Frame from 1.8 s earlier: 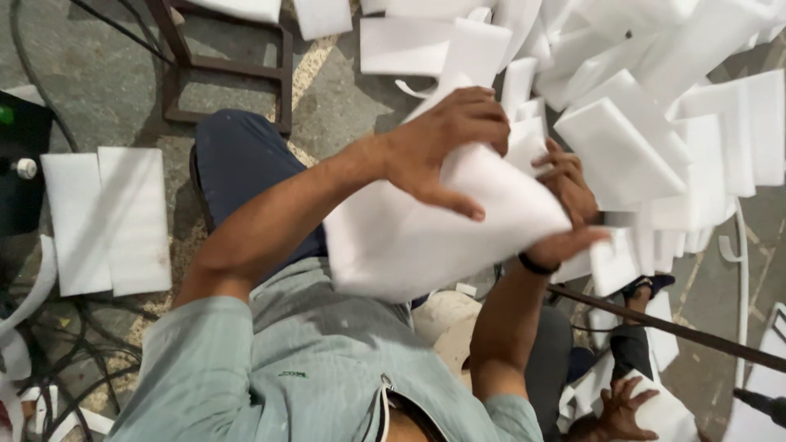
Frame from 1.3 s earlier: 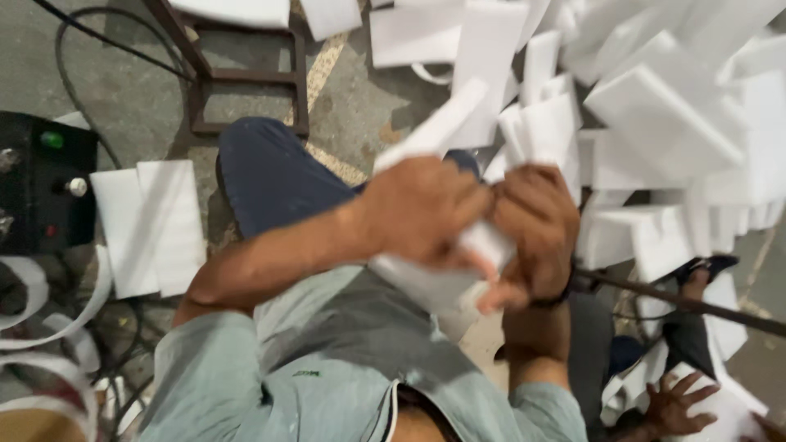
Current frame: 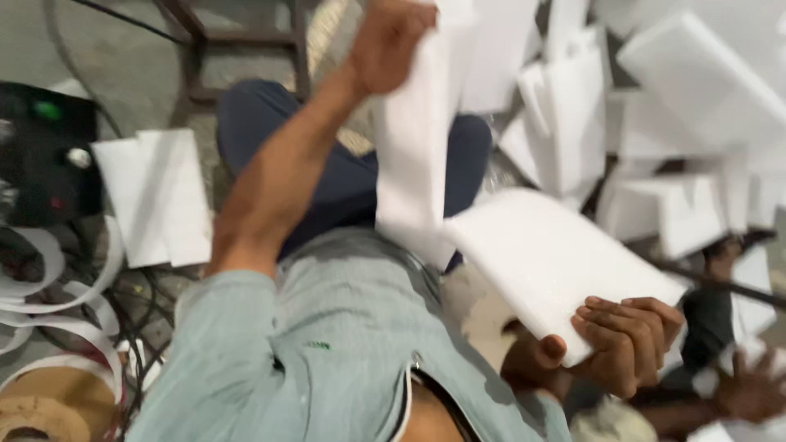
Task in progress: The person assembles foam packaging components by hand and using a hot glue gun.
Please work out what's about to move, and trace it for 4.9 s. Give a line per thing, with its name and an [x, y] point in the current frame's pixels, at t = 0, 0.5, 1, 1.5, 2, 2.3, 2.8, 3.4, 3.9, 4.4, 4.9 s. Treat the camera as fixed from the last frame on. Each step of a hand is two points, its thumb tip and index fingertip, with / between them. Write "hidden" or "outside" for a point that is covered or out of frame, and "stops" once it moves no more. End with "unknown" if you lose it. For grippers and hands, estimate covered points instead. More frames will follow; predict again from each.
white foam channel assembly: [415, 141] [420, 134] [425, 126] [459, 153] [454, 162] [453, 166] [429, 172] [416, 130] [420, 20] outside [426, 138]
rectangular white foam sheet: [559, 270] [730, 248] hidden hidden hidden hidden hidden hidden hidden hidden hidden
right hand: [583, 317]/[624, 313] [594, 298]/[630, 285] [451, 224]/[476, 184] [488, 124]/[574, 67] [492, 136]/[579, 79] [489, 146]/[585, 85] [490, 149]/[596, 52] [464, 83]/[559, 1] outside outside [436, 72]/outside

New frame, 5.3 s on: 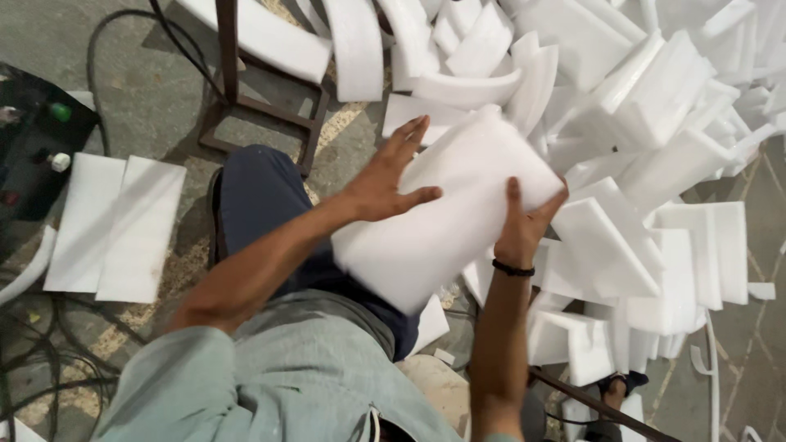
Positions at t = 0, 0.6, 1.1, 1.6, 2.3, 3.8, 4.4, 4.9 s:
white foam channel assembly: [442, 215] [405, 184] [360, 185] [369, 223] [373, 191] [374, 154] [369, 208] [389, 227]
left hand: [436, 197]/[419, 120] [355, 183]/[304, 160] [321, 102]/[299, 47] [386, 158]/[363, 87] [391, 145]/[368, 64] [391, 90]/[370, 19] [373, 142]/[344, 104] [334, 216]/[375, 219]
right hand: [509, 181]/[549, 171] [456, 268]/[454, 255] [515, 190]/[514, 166] [454, 128]/[436, 116] [461, 107]/[450, 88] [453, 50]/[427, 42] [419, 214]/[398, 199] [429, 243]/[411, 219]

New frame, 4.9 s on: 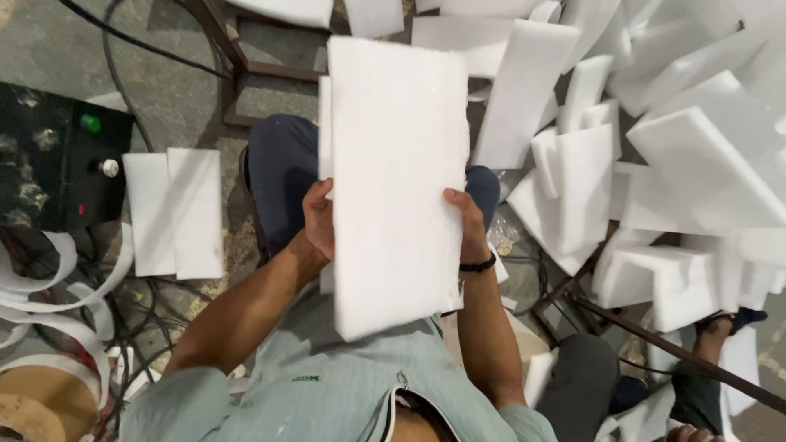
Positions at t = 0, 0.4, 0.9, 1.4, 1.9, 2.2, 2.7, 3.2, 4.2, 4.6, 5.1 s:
white foam channel assembly: [398, 184] [391, 166] [382, 116] outside [387, 69] [407, 133] [436, 188] [444, 199] [430, 149] [413, 112] [435, 62]
left hand: [332, 182]/[381, 177] [347, 164]/[356, 140] [360, 133]/[318, 65] outside [373, 96]/[309, 12] [390, 152]/[350, 72] [396, 146]/[366, 101] [409, 195]/[419, 162] [399, 132]/[396, 103] [385, 81]/[382, 58] [400, 31]/[402, 6]
right hand: [444, 196]/[427, 170] [436, 171]/[438, 143] [443, 108]/[421, 97] outside [441, 53]/[460, 27] [464, 139]/[460, 119] [468, 203]/[479, 185] [485, 197]/[487, 186] [483, 112]/[468, 78] [487, 51]/[472, 21] outside

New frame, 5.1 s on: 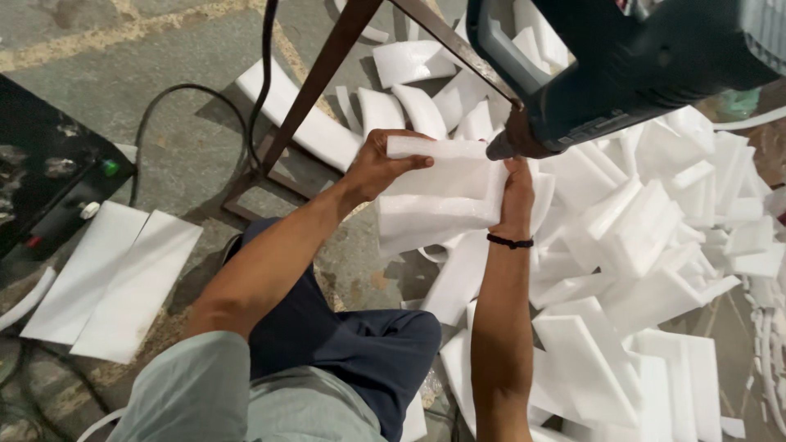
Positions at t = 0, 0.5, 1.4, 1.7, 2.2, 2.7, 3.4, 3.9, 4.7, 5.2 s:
white foam channel assembly: [442, 190] [426, 251] [433, 293] [441, 302] [416, 279] [404, 264] [418, 176] [428, 174] [430, 264] [404, 302]
left hand: [430, 164]/[435, 149] [425, 233]/[430, 214] [350, 219]/[348, 198] [353, 252]/[354, 217] [409, 280]/[382, 222] [387, 233]/[377, 221] [406, 134]/[395, 127] [418, 146]/[401, 137] [427, 302]/[430, 251] [353, 317]/[349, 217]
right hand: [508, 158]/[499, 138] [491, 224]/[480, 203] [475, 350]/[504, 332] [482, 348]/[513, 332] [439, 288]/[469, 259] [453, 255]/[456, 236] [491, 146]/[466, 139] [452, 161]/[465, 150] [474, 286]/[497, 266] [403, 320]/[414, 301]

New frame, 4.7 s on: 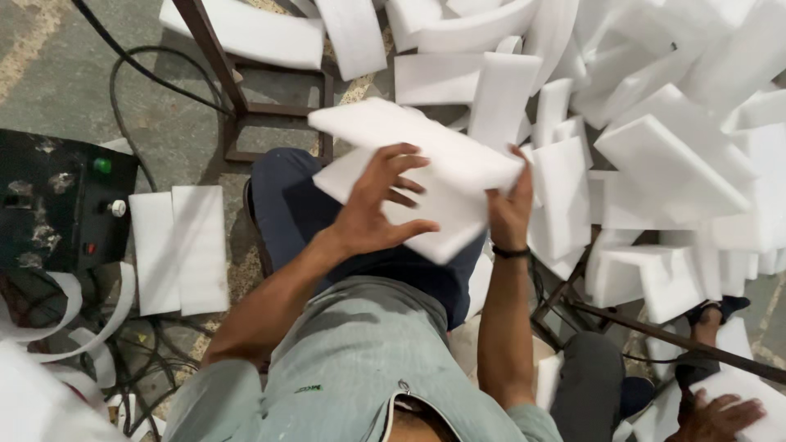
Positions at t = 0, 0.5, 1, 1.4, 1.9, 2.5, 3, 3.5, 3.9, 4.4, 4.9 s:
white foam channel assembly: [424, 172] [411, 220] [363, 176] [401, 201] [436, 210] [411, 265] [423, 252] [406, 218] [398, 212] [436, 177] [457, 117]
small square white foam piece: [479, 282] [479, 282] [479, 282] [482, 276] [635, 279] [482, 251] [477, 217] [539, 251] [504, 266] [549, 125] [541, 28]
left hand: [425, 215]/[407, 159] [339, 257]/[307, 155] [346, 228]/[301, 141] [374, 253]/[346, 171] [399, 268]/[379, 181] [432, 287]/[477, 174] [461, 278]/[474, 167] [400, 154]/[410, 115] [406, 156]/[407, 105] [386, 41]/[428, 46] outside
right hand: [486, 178]/[508, 147] [427, 236]/[436, 212] [499, 242]/[529, 242] [465, 278]/[502, 268] [599, 316]/[641, 307] [532, 331]/[542, 267] [503, 297]/[532, 181] [586, 249]/[583, 170] [599, 234]/[583, 167] [629, 121]/[568, 74] [643, 21]/outside

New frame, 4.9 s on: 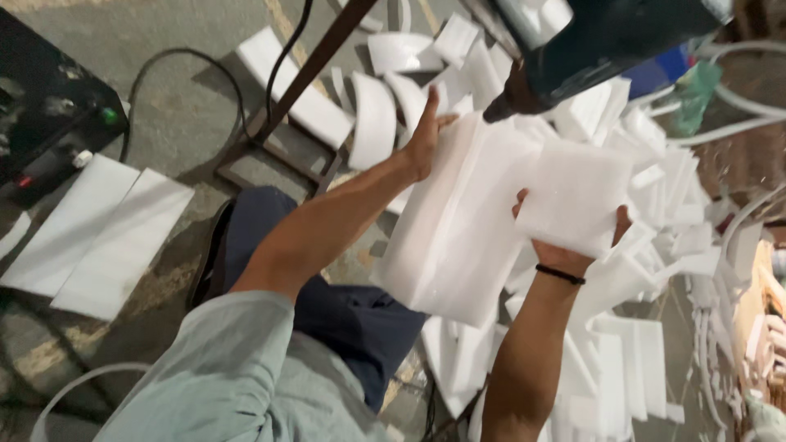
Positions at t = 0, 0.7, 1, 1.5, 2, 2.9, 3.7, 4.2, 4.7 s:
white foam channel assembly: [454, 221] [471, 256] [462, 256] [406, 285] [444, 288] [401, 328] [403, 324] [409, 332] [413, 327]
small square white foam piece: [574, 199] [541, 371] [511, 382] [476, 290] [490, 253] [385, 275] [371, 275] [369, 285] hidden
left hand: [431, 92]/[460, 122] [402, 214]/[419, 171] [403, 300]/[425, 187] [395, 325]/[443, 252] [418, 294]/[432, 224] [374, 327]/[370, 256] [380, 321]/[381, 253] [373, 332]/[370, 265] [381, 312]/[378, 261]
right hand: [626, 223]/[581, 178] [541, 390]/[550, 335] [519, 391]/[542, 340] [434, 348]/[462, 283] [489, 325]/[517, 291] [422, 291]/[433, 314] [399, 292]/[416, 295] [396, 298]/[411, 295] [411, 291]/[427, 296]

